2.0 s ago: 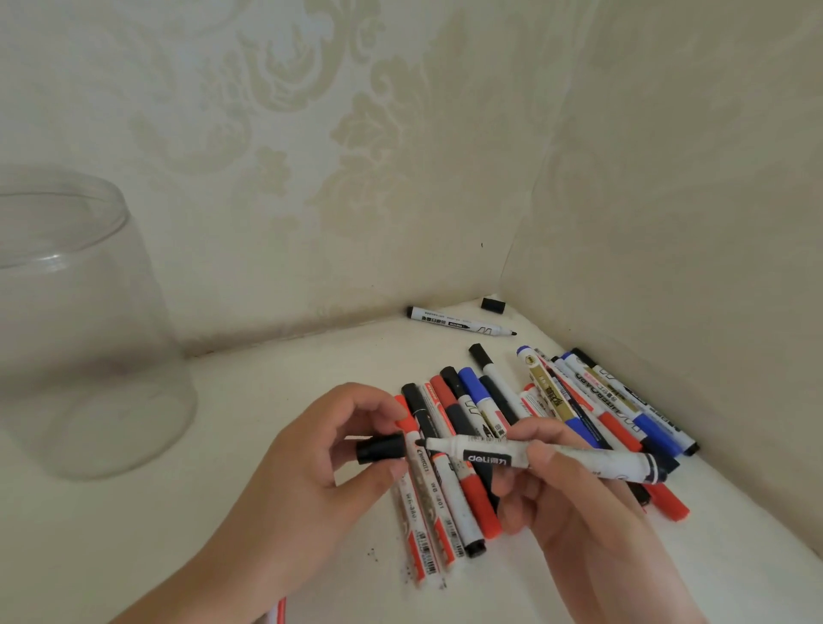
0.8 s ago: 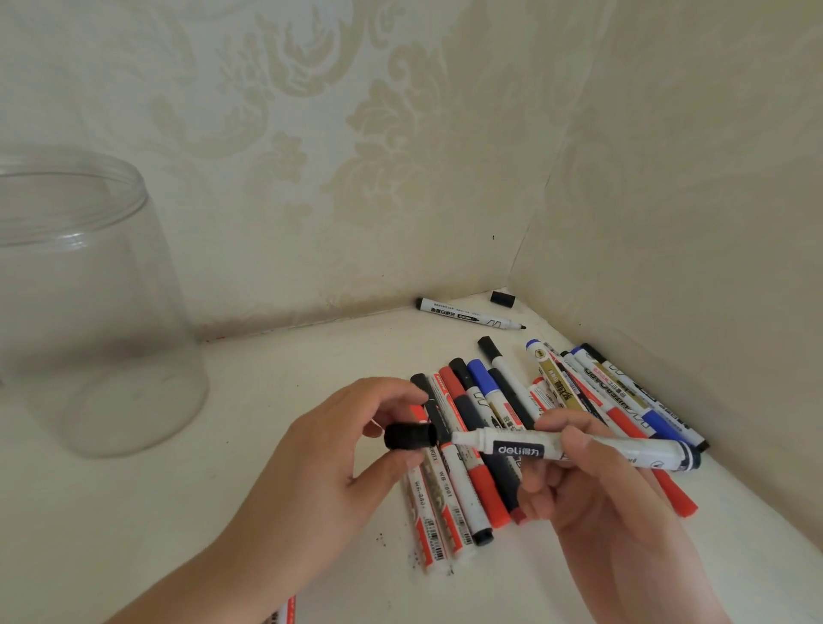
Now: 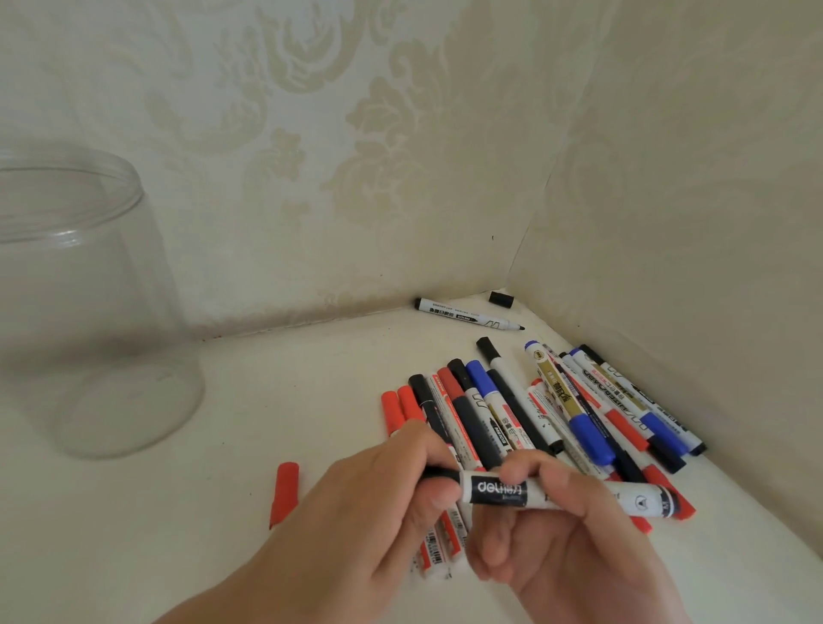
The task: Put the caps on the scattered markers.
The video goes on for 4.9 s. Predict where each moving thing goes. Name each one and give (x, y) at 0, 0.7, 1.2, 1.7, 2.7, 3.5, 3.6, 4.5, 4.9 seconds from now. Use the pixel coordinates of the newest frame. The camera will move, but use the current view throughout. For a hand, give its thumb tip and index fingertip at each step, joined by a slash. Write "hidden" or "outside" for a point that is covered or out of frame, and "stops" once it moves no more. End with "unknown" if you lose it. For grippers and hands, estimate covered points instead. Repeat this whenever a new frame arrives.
white Deli marker: (563, 494) (378, 488) (398, 482) stops
black marker cap: (441, 479) (357, 433) (366, 423) (374, 413) stops
white marker with black tip: (468, 315) (468, 315) (468, 315) (447, 298) (689, 416) (668, 457) (664, 460) (677, 493) (647, 487)
short black marker cap: (502, 299) (502, 299) (502, 299) (515, 293) (536, 286) (498, 433) (495, 442) (519, 482) (480, 432)
left hand: (452, 512)/(466, 481) (327, 414)/(357, 383) (381, 428)/(389, 397) (377, 390)/(400, 369) (529, 291)/(533, 282) (492, 471)/(482, 412) (493, 474)/(487, 418) (534, 496)/(523, 487) (489, 442)/(494, 406)
right hand: (513, 451)/(470, 461) (388, 510)/(351, 512) (478, 340)/(454, 319) (475, 310)/(462, 292) (623, 395)/(606, 387) (692, 450)/(635, 445) (690, 454)/(637, 451) (675, 486)/(581, 470) (646, 509)/(550, 451)

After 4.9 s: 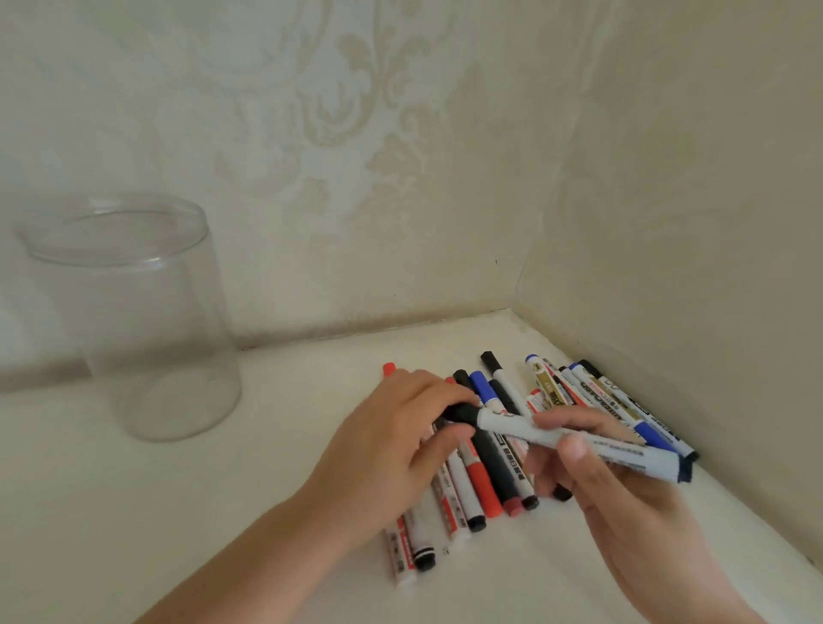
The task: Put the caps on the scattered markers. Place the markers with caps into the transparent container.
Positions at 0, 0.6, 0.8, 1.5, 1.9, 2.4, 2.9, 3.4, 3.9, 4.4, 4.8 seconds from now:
transparent plastic jar: (148, 319) (148, 319) (148, 319) (270, 327) (326, 351) (382, 398) (365, 357) (356, 362) (354, 366) (361, 371) (366, 376)
white marker with black tip: (579, 445) (395, 450) (367, 490) (362, 468) (495, 364) (541, 398) (455, 388) (373, 412) (380, 414) (393, 418) hidden
short black marker cap: (462, 413) (388, 394) (343, 409) (324, 412) (492, 284) (631, 346) (535, 353) (391, 418) (401, 421) (409, 428) (410, 440)
bunch of red-capped and black-capped markers: hidden (350, 502) (350, 502) (359, 496) (448, 406) (460, 460) (302, 559) (277, 473) (343, 458) (362, 461) (342, 491)
bunch of two red markers and one black marker: (463, 486) (463, 486) (463, 486) (463, 486) (463, 486) (463, 486) (463, 486) (463, 486) (436, 463) (605, 444) (544, 512)
left hand: (475, 428)/(483, 402) (322, 391)/(343, 378) (235, 357)/(200, 312) (302, 419)/(191, 305) (306, 427)/(238, 307) (354, 459)/(323, 334) (350, 437)/(296, 323) (341, 445)/(278, 319) (353, 448)/(301, 316) (359, 455)/(309, 320) (359, 462)/(297, 319)
right hand: (580, 463)/(523, 433) (410, 429)/(364, 393) (365, 461)/(327, 440) (355, 477)/(396, 425) (429, 394)/(436, 397) (419, 388)/(434, 353) (344, 394)/(429, 346) (486, 347)/(468, 356) (430, 462)/(443, 422) (555, 408)/(539, 375) (511, 488)/(474, 443)

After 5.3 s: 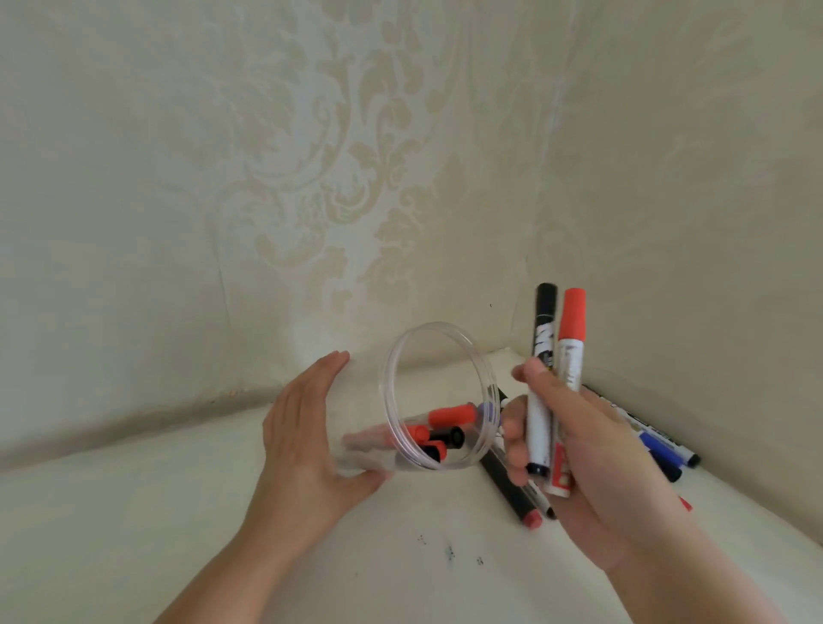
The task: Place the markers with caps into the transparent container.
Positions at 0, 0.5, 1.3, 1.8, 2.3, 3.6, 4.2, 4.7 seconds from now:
transparent plastic jar: (411, 401) (406, 400) (428, 426) (386, 389) (398, 405) (437, 431) (405, 410) (410, 412)
short black marker cap: (450, 437) (446, 438) (464, 466) (430, 427) (421, 461) (459, 487) (429, 466) (433, 469)
bunch of red-capped and black-capped markers: (399, 445) (400, 446) (410, 466) (392, 431) (391, 453) (422, 473) (396, 458) (400, 462)
bunch of two red markers and one black marker: (556, 386) (559, 401) (466, 424) (419, 408) (419, 437) (451, 462) (426, 443) (430, 446)
pair of black-bodied and white-bodied markers: (516, 486) (516, 486) (516, 486) (516, 486) (494, 441) hidden (440, 425) (431, 429)
pair of blue-capped and all-black markers: (521, 441) (521, 441) (521, 441) (521, 441) (521, 441) hidden (505, 436) (565, 408)
left hand: (399, 470)/(354, 357) (403, 473)/(351, 357) (396, 485)/(378, 364) (395, 472)/(342, 354) (393, 476)/(352, 365) (421, 490)/(386, 368) (390, 478)/(359, 371) (405, 487)/(355, 360)
right hand: (522, 369)/(493, 374) (536, 391)/(496, 429) (456, 420)/(477, 391) (511, 460)/(508, 435) (490, 452)/(497, 452) (471, 417)/(517, 404) (490, 438)/(510, 423) (540, 403)/(551, 427)

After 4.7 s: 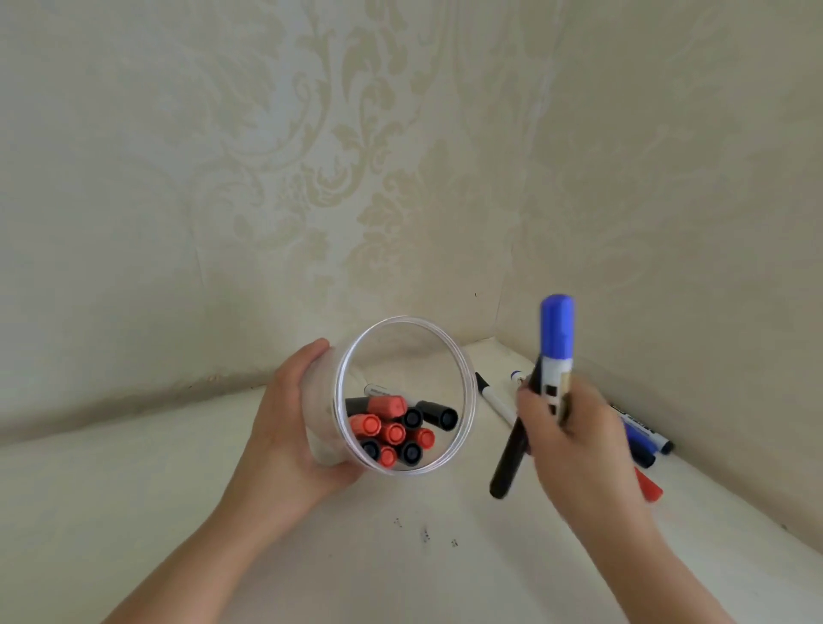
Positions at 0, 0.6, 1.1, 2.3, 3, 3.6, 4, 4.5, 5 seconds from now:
transparent plastic jar: (388, 396) (403, 415) (409, 421) (435, 373) (435, 359) (463, 370) (476, 379) (429, 342) (444, 355)
short black marker cap: (410, 453) (433, 470) (436, 472) (459, 416) (462, 403) (487, 407) (506, 421) (459, 381) (470, 398)
bunch of red-capped and black-capped markers: (377, 445) (395, 454) (399, 457) (430, 413) (433, 400) (458, 402) (472, 412) (431, 381) (441, 395)
bunch of two red markers and one black marker: (406, 430) (418, 440) (430, 449) (454, 397) (455, 385) (481, 390) (499, 402) (452, 366) (464, 380)
pair of black-bodied and white-bodied markers: (399, 407) hidden hidden (485, 370) (478, 362) (507, 358) (520, 369) hidden hidden
pair of blue-capped and all-black markers: (540, 392) (479, 421) (480, 416) (448, 361) (444, 354) (472, 358) (465, 356) (457, 353) (449, 351)
bunch of blue-and-gold marker and thin black markers: (560, 413) (560, 413) hidden (554, 420) (587, 342) (509, 327) (551, 290) (517, 335) (428, 359)
left hand: (382, 470)/(334, 344) (401, 469)/(365, 347) (398, 472)/(367, 354) (440, 425)/(420, 354) (440, 421)/(390, 322) (457, 419)/(418, 319) (463, 429)/(440, 330) (434, 410)/(382, 317) (443, 413)/(393, 321)
right hand: (517, 388)/(527, 411) (401, 413)/(435, 366) (410, 422)/(471, 390) (528, 413)/(571, 414) (565, 355)/(549, 355) (506, 355)/(510, 347) (537, 304)/(565, 321) (534, 338)/(527, 332) (524, 322)/(501, 318)

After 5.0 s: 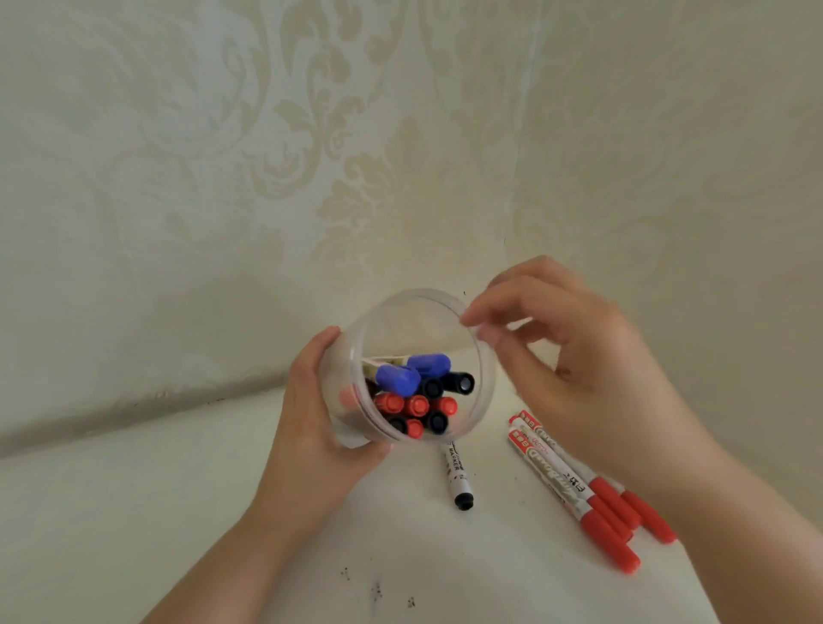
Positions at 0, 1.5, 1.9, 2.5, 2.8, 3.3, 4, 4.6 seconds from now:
transparent plastic jar: (406, 369) (404, 386) (410, 393) (409, 388) (406, 376) (386, 391) (393, 373) (417, 406)
short black marker cap: (436, 422) hidden (436, 447) (437, 441) (435, 428) hidden hidden (447, 452)
bunch of red-capped and black-capped markers: (401, 418) hidden (401, 440) (404, 437) (403, 426) hidden hidden (416, 455)
bunch of two red markers and one black marker: (430, 400) hidden (435, 421) (435, 419) (432, 406) hidden hidden (441, 427)
pair of blue-capped and all-black markers: (409, 365) hidden (432, 368) (433, 365) (424, 355) hidden hidden hidden
bunch of blue-and-gold marker and thin black markers: (386, 376) hidden (396, 360) (393, 357) (385, 348) hidden hidden hidden
slim white marker with black ends: (457, 473) (408, 378) (432, 385) (435, 381) (429, 371) hidden hidden hidden
bunch of red-capped white markers: (572, 493) (572, 493) (572, 493) (538, 473) (527, 350) (374, 376) (331, 357) (375, 387)
left hand: (405, 440)/(344, 330) (406, 452)/(353, 340) (407, 463)/(362, 341) (409, 457)/(357, 339) (402, 451)/(341, 335) (418, 459)/(353, 336) (407, 449)/(344, 334) (408, 442)/(363, 335)
right hand: (489, 332)/(455, 329) (382, 392)/(374, 407) (568, 395)/(553, 396) (564, 482)/(560, 456) (560, 393)/(560, 348) (400, 385)/(369, 337) (338, 373)/(331, 369) (571, 399)/(561, 369)

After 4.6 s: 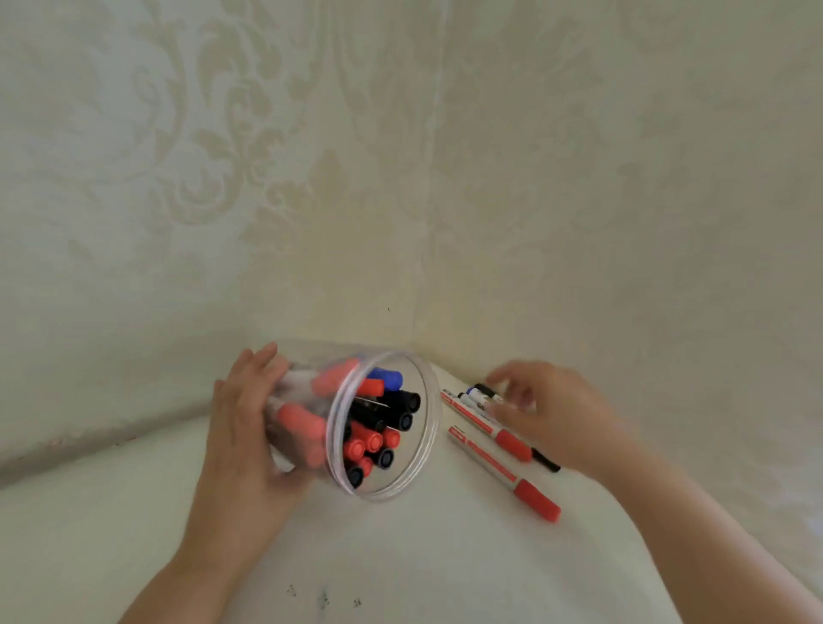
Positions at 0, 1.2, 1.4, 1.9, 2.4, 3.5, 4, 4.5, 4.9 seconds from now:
transparent plastic jar: (354, 418) (350, 405) (349, 406) (330, 395) (336, 408) (344, 413) (339, 396) (340, 403) (334, 397)
short black marker cap: (383, 457) (379, 449) (380, 450) (381, 448) (382, 447) hidden (369, 441) stops
bunch of red-capped and black-capped markers: (355, 463) (349, 451) (350, 454) (350, 452) (349, 450) (354, 460) (333, 446) stops
bunch of two red markers and one black marker: (377, 435) (375, 429) (375, 431) hidden hidden hidden (358, 423) (360, 430) (356, 425)
bunch of blue-and-gold marker and thin black markers: hidden (355, 377) (348, 378) (339, 364) hidden hidden (344, 360) stops
bunch of red-capped white markers: (315, 405) (293, 425) (288, 425) (265, 416) (280, 412) (283, 421) (270, 393) (284, 388) (273, 387)
bunch of red markers and a black-capped marker: (499, 444) (439, 416) (420, 411) (350, 400) (313, 364) (315, 394) (311, 383) (318, 387) (313, 382)
pair of blue-capped and black-capped white markers: (484, 396) (484, 396) (484, 396) (484, 396) (484, 396) (484, 396) (490, 407) (495, 414) (485, 400)
left hand: (347, 453)/(299, 357) (336, 460)/(286, 360) (344, 463)/(284, 366) (348, 456)/(273, 363) (352, 459)/(294, 365) (361, 472)/(303, 366) (345, 458)/(268, 357) (354, 466)/(294, 358) (339, 464)/(286, 379)
right hand: (483, 398)/(475, 373) (496, 451)/(464, 410) (460, 425)/(449, 406) (440, 404)/(435, 394) (309, 379)/(321, 360) (365, 439)/(332, 403) (427, 349)/(379, 349) (512, 429)/(518, 411) unknown

